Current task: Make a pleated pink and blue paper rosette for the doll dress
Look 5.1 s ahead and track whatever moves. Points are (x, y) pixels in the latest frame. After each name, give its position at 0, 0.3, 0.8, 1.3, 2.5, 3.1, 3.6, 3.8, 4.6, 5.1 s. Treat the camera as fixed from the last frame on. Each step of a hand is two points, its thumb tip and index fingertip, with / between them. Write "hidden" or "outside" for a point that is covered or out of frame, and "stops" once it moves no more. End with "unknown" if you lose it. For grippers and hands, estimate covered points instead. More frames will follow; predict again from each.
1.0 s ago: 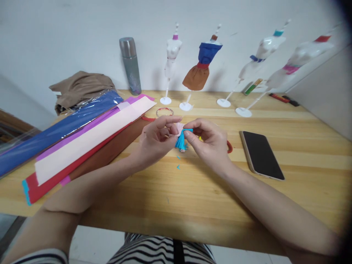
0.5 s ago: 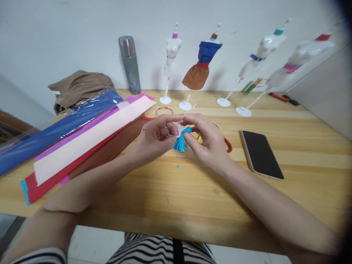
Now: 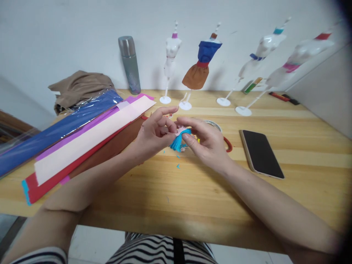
pleated blue paper: (179, 140) (180, 140) (177, 135) (178, 135) (178, 136) (176, 133) (180, 131) (177, 128) stops
pleated pink paper: (180, 131) (181, 130) (179, 131) (180, 130) (177, 133) (175, 136) (179, 135) (178, 133) (177, 131) (178, 134)
left hand: (182, 137)/(179, 112) (182, 136)/(180, 113) (177, 138)/(183, 114) (176, 137)/(182, 114) (179, 144)/(184, 108) (180, 141)/(188, 115) (176, 135)/(189, 109) (175, 133)/(183, 106) (173, 131)/(179, 106) (171, 132)/(185, 110)
right hand: (181, 134)/(172, 122) (181, 133)/(173, 124) (182, 133)/(174, 127) (176, 137)/(177, 131) (186, 136)/(179, 141) (186, 141)/(179, 143) (186, 145)/(189, 136) (184, 143)/(185, 143) (179, 143)/(180, 140) (179, 141)/(175, 140)

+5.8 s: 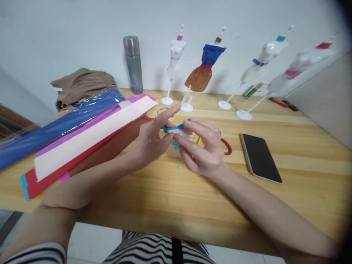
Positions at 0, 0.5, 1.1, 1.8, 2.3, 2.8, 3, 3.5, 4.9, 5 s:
pleated blue paper: (176, 128) (179, 128) (177, 127) (172, 152) (177, 162) (177, 161) (177, 163) (169, 163) (178, 164) (179, 168)
pleated pink paper: (179, 132) (183, 132) (181, 131) (174, 156) (178, 165) (178, 165) (177, 166) (176, 163) (183, 149) (184, 148)
left hand: (173, 130)/(180, 109) (177, 134)/(180, 111) (174, 134)/(178, 112) (167, 155)/(172, 137) (174, 164)/(179, 147) (174, 166)/(175, 148) (173, 166)/(172, 147) (172, 165)/(172, 148) (166, 162)/(170, 145) (165, 164)/(174, 151)
right hand: (182, 142)/(173, 140) (184, 135)/(192, 129) (182, 136)/(187, 130) (178, 164)/(175, 148) (175, 167)/(174, 164) (176, 166)/(177, 163) (175, 169)/(177, 165) (176, 165)/(175, 165) (186, 153)/(188, 151) (184, 152)/(190, 151)

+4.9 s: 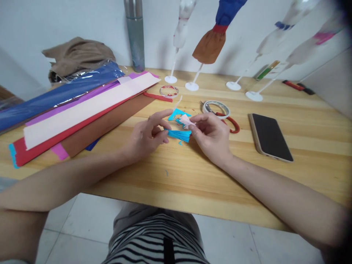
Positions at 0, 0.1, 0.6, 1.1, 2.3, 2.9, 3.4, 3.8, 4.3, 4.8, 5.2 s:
pleated blue paper: (179, 135) (180, 138) (179, 141) (172, 133) (175, 138) (175, 140) (172, 139) (171, 141) (172, 143) stops
pleated pink paper: (186, 121) (186, 120) (184, 119) (178, 126) (173, 127) (173, 130) (171, 134) (169, 137) (170, 139) (168, 140) (168, 141)
left hand: (167, 133)/(172, 114) (165, 135)/(176, 117) (166, 139)/(179, 125) (168, 134)/(167, 117) (166, 136)/(175, 114) (165, 137)/(176, 117) (166, 138)/(178, 123) (169, 140)/(179, 120) (166, 139)/(176, 124) (165, 141)/(176, 128) (166, 141)/(176, 128)
right hand: (188, 125)/(191, 123) (187, 124)/(193, 123) (188, 127)/(186, 129) (174, 147)/(171, 135) (181, 136)/(177, 137) (172, 148)/(173, 142) (173, 139)/(175, 141) (174, 142)/(172, 143) (176, 138)/(174, 142) (175, 141)/(171, 144) (176, 141)/(170, 145)

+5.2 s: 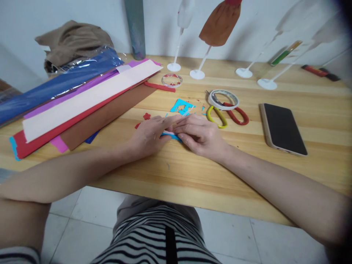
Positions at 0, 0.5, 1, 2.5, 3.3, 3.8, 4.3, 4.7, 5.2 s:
pleated blue paper: (173, 136) (173, 136) (173, 137) (176, 138) (175, 133) (179, 130) (180, 126) (183, 126) (183, 131)
pleated pink paper: (169, 133) (170, 132) (174, 134) (177, 135) (176, 129) (178, 125) (179, 122) (182, 121) (182, 126)
thin white tie strip: (186, 112) (186, 112) (186, 112) (187, 118) (185, 117) (184, 119) (180, 118) (181, 120) (184, 120)
left hand: (168, 133)/(179, 119) (168, 134)/(180, 118) (168, 134)/(182, 117) (169, 135)/(180, 125) (175, 132)/(179, 120) (181, 135)/(178, 126) (176, 134)/(174, 119) (184, 132)/(171, 120) (182, 130)/(176, 116)
right hand: (178, 133)/(172, 137) (174, 140)/(177, 140) (173, 140)/(175, 135) (196, 114)/(191, 117) (193, 113)/(194, 121) (189, 116)/(188, 118) (182, 118)/(182, 123) (178, 125)/(178, 133) (178, 125)/(178, 131)

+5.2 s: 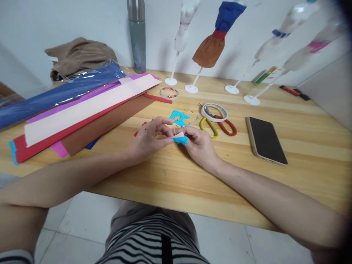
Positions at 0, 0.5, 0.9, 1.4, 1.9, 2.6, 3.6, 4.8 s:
pleated blue paper: (179, 140) (178, 146) (179, 150) (179, 150) (178, 146) (179, 147) (179, 147) (181, 144)
pleated pink paper: (178, 135) (177, 142) (179, 146) (181, 146) (179, 143) (180, 141) (179, 140) (180, 136)
thin white tie strip: (180, 130) (179, 130) (182, 129) (182, 130) (178, 132) (175, 137) hidden (173, 138)
left hand: (178, 139)/(173, 126) (171, 143)/(181, 123) (174, 145)/(187, 131) (175, 146)/(190, 124) (176, 145)/(181, 109) (174, 142)/(181, 116) (171, 140)/(189, 121) (171, 137)/(170, 143)
right hand: (175, 134)/(175, 140) (179, 133)/(180, 140) (182, 130)/(182, 135) (183, 130)/(183, 136) (181, 131)/(181, 138) (177, 137)/(175, 143) (179, 138)/(177, 144) (174, 137)/(177, 143)

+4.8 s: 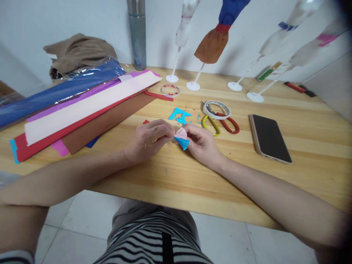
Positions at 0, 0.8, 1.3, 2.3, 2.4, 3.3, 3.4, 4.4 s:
pleated blue paper: (182, 142) (183, 142) (183, 133) (178, 126) (178, 126) (175, 135) (175, 136) (181, 151)
pleated pink paper: (181, 134) (182, 134) (181, 126) (174, 121) (174, 121) (176, 130) (176, 131) (182, 146)
left hand: (173, 135)/(171, 141) (174, 135)/(173, 142) (172, 132)/(170, 136) (166, 126)/(165, 132) (167, 127)/(166, 133) (172, 135)/(169, 137) (173, 135)/(170, 137) (174, 145)/(172, 152)
right hand: (176, 135)/(178, 141) (172, 139)/(178, 143) (171, 138)/(174, 141) (173, 143)/(173, 139) (171, 144)/(173, 140) (175, 137)/(171, 137) (174, 137)/(171, 138) (177, 135)/(184, 140)

